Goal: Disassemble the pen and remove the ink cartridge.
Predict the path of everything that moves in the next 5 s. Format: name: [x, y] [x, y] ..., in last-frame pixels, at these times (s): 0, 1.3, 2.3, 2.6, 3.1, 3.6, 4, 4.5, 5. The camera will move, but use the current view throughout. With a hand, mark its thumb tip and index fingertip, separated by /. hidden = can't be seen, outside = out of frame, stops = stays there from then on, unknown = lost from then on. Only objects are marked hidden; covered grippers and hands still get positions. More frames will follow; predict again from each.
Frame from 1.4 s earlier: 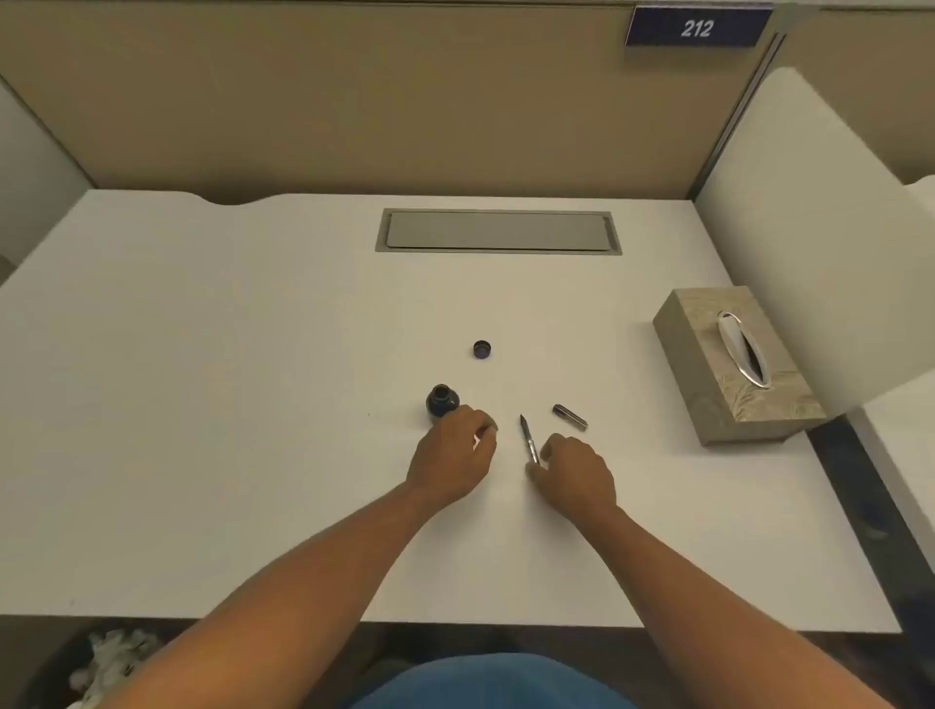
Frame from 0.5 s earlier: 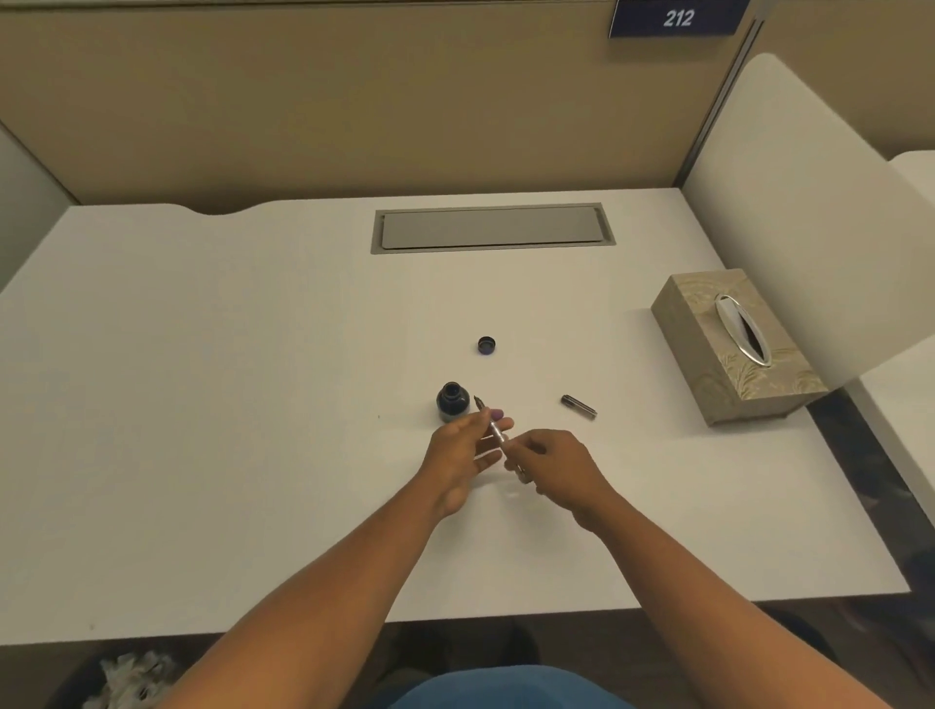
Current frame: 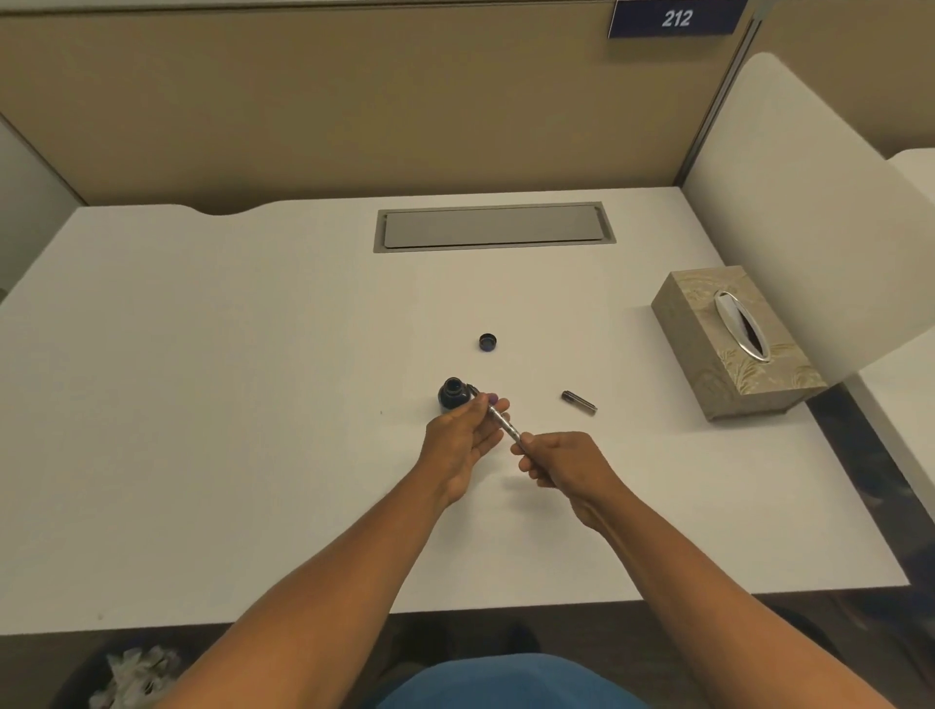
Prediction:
pen nib section with red-tipped ink cartridge: [486, 405] [507, 402] [502, 404] [501, 401] [501, 399] [492, 404] [486, 408] [481, 405] [482, 413]
silver pen barrel: [513, 431] [541, 435] [528, 431] [537, 436] [526, 428] [520, 435] [519, 440] [517, 434] [515, 445]
right hand: [523, 434]/[512, 455] [544, 424]/[530, 444] [531, 428]/[521, 437] [533, 420]/[519, 437] [525, 426]/[519, 438] [519, 432]/[509, 446] [518, 420]/[505, 446] [508, 416]/[493, 443] [516, 424]/[501, 446]

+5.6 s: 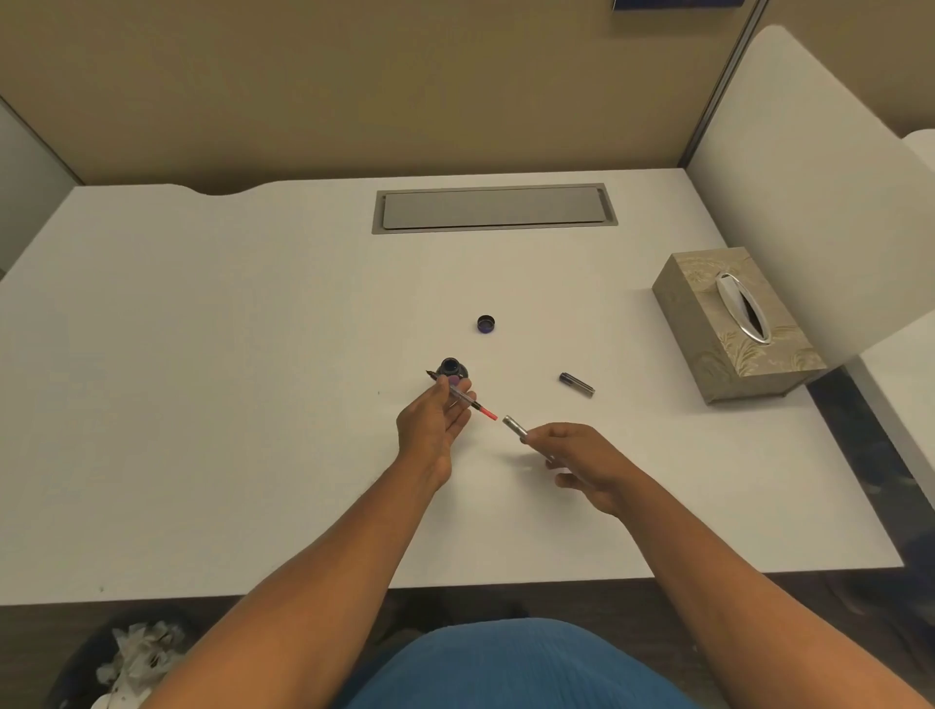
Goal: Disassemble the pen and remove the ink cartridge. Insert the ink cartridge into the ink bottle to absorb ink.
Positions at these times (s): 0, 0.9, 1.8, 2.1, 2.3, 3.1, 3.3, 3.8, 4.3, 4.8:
pen nib section with red-tipped ink cartridge: [462, 395] [467, 415] [480, 409] [482, 407] [475, 394] [456, 350] [451, 348] stops
silver pen barrel: [523, 433] [542, 404] [550, 406] [548, 409] [547, 411] [543, 418] [543, 418] [543, 418] hidden hidden
left hand: [445, 381]/[459, 382] [449, 394]/[466, 398] [463, 388]/[477, 393] [464, 387]/[479, 391] [457, 377]/[474, 380] [424, 355]/[434, 346] [434, 361]/[447, 343] [452, 348]/[462, 337] [449, 352]/[457, 345] [449, 357]/[459, 345]
right hand: [525, 439]/[522, 447] [546, 412]/[549, 412] [556, 403]/[564, 401] [525, 399]/[530, 410] [488, 412]/[491, 406] [472, 331]/[469, 335] [465, 332]/[460, 336] [443, 322]/[448, 332] [438, 331]/[445, 342] [444, 333]/[448, 341]

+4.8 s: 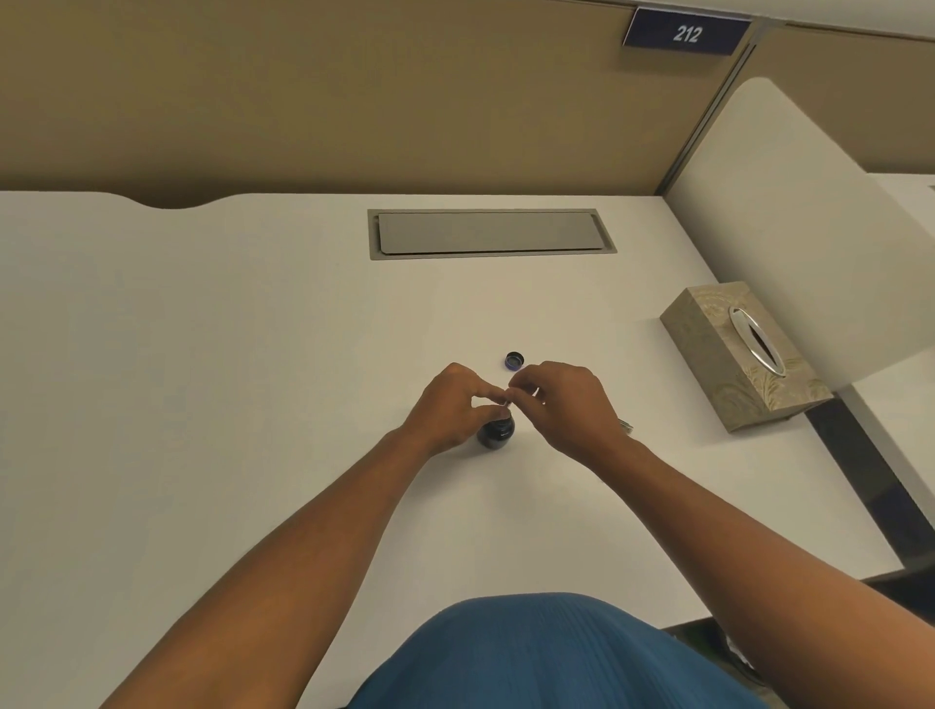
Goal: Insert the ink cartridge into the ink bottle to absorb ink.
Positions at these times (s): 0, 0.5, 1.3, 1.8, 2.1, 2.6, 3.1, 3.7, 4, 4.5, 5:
right hand: [510, 388]/[511, 395] [514, 386]/[509, 385] [517, 393]/[516, 400] [511, 388]/[532, 402] [514, 392]/[525, 396] [512, 394]/[536, 409] [517, 395]/[524, 402] [521, 393]/[515, 396] [509, 389]/[529, 400] [520, 395]/[518, 397] [516, 397]/[513, 392]

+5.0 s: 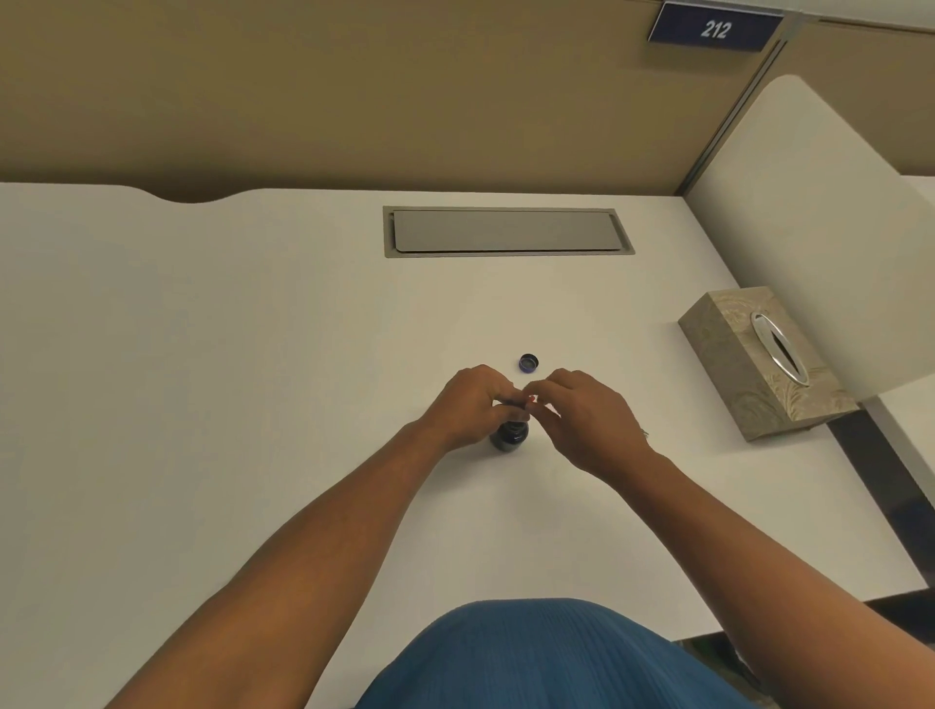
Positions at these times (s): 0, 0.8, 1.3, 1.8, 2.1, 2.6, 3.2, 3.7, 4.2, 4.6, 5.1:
right hand: [531, 402]/[528, 396] [535, 402]/[530, 401] [532, 402]/[547, 410] [533, 402]/[542, 410] [526, 397]/[540, 407] [526, 397]/[551, 413] [531, 402]/[537, 407] [534, 401]/[531, 395] [528, 402]/[532, 396] [534, 405]/[536, 404] [538, 397]/[542, 400]

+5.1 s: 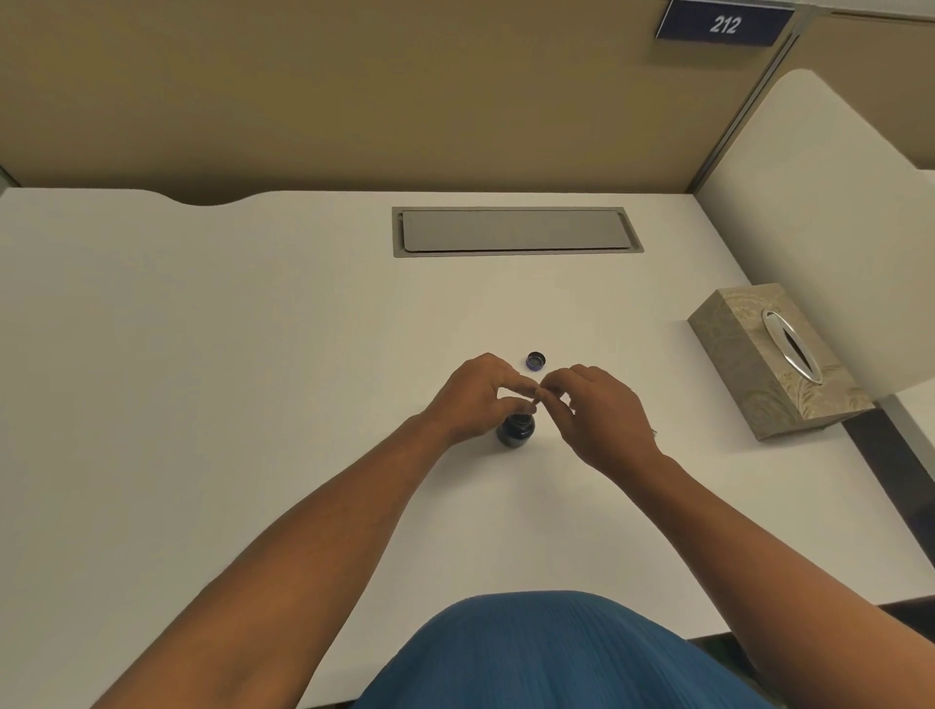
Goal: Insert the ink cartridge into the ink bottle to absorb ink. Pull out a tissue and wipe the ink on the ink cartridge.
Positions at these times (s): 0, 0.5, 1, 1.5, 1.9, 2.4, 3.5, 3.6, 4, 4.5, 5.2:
pen nib section with red-tipped ink cartridge: [533, 402] [552, 406] [559, 403] [562, 395] [550, 378] [551, 379] [602, 376] [611, 375] [647, 369] [672, 378] [665, 377]
white tissue: [782, 339] [782, 339] [782, 339] [782, 339] [782, 339] [782, 339] [782, 339] [782, 339] [781, 334] [780, 327] [809, 338]
left hand: [530, 405]/[540, 390] [506, 380]/[512, 378] [489, 382]/[497, 377] [487, 397]/[500, 394] [523, 400]/[536, 399] [541, 380]/[555, 381] [595, 370]/[600, 373] [604, 371]/[607, 373] [642, 364]/[644, 368] [667, 370]/[671, 376] [660, 368]/[660, 373]
right hand: [543, 394]/[547, 396] [579, 396]/[577, 397] [595, 397]/[591, 399] [607, 406]/[604, 401] [577, 416]/[578, 410] [561, 426]/[562, 418] [659, 393]/[648, 393] [671, 389]/[658, 389] [782, 338]/[775, 342] [800, 346]/[793, 354] [831, 310]/[838, 326]

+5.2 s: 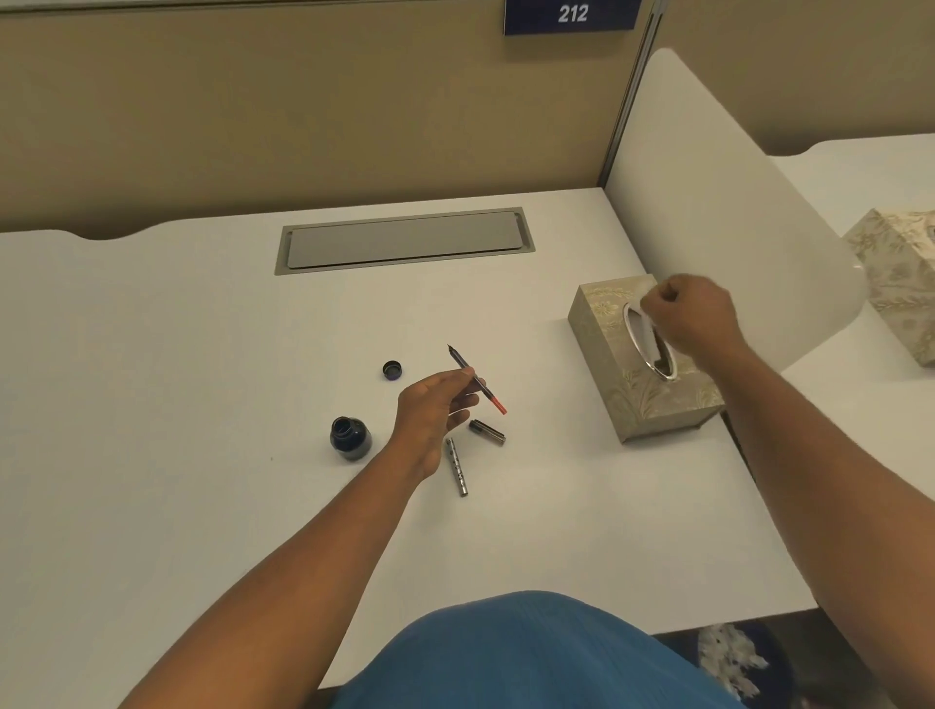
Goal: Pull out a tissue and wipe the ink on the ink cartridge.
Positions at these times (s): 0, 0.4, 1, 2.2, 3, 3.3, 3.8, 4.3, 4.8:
pen nib section with red-tipped ink cartridge: [478, 380] [474, 374] [444, 394] [442, 402] [440, 403] [437, 405] [440, 414] [428, 415] [419, 413]
white tissue: [647, 330] [639, 282] [529, 409] [519, 389] [455, 371] [447, 365] [447, 373] [454, 382] [437, 383]
left hand: [470, 371]/[476, 377] [467, 366]/[474, 372] [436, 384]/[444, 390] [436, 392]/[443, 398] [439, 392]/[450, 398] [435, 394]/[446, 400] [439, 400]/[447, 407] [426, 404]/[435, 407] [419, 400]/[427, 409]
right hand: [654, 300]/[658, 317] [652, 228]/[653, 255] [563, 375]/[574, 387] [523, 394]/[524, 398] [463, 375]/[449, 366] [464, 385]/[443, 367] [453, 374]/[443, 374] [460, 376]/[453, 377] [444, 399]/[425, 375]

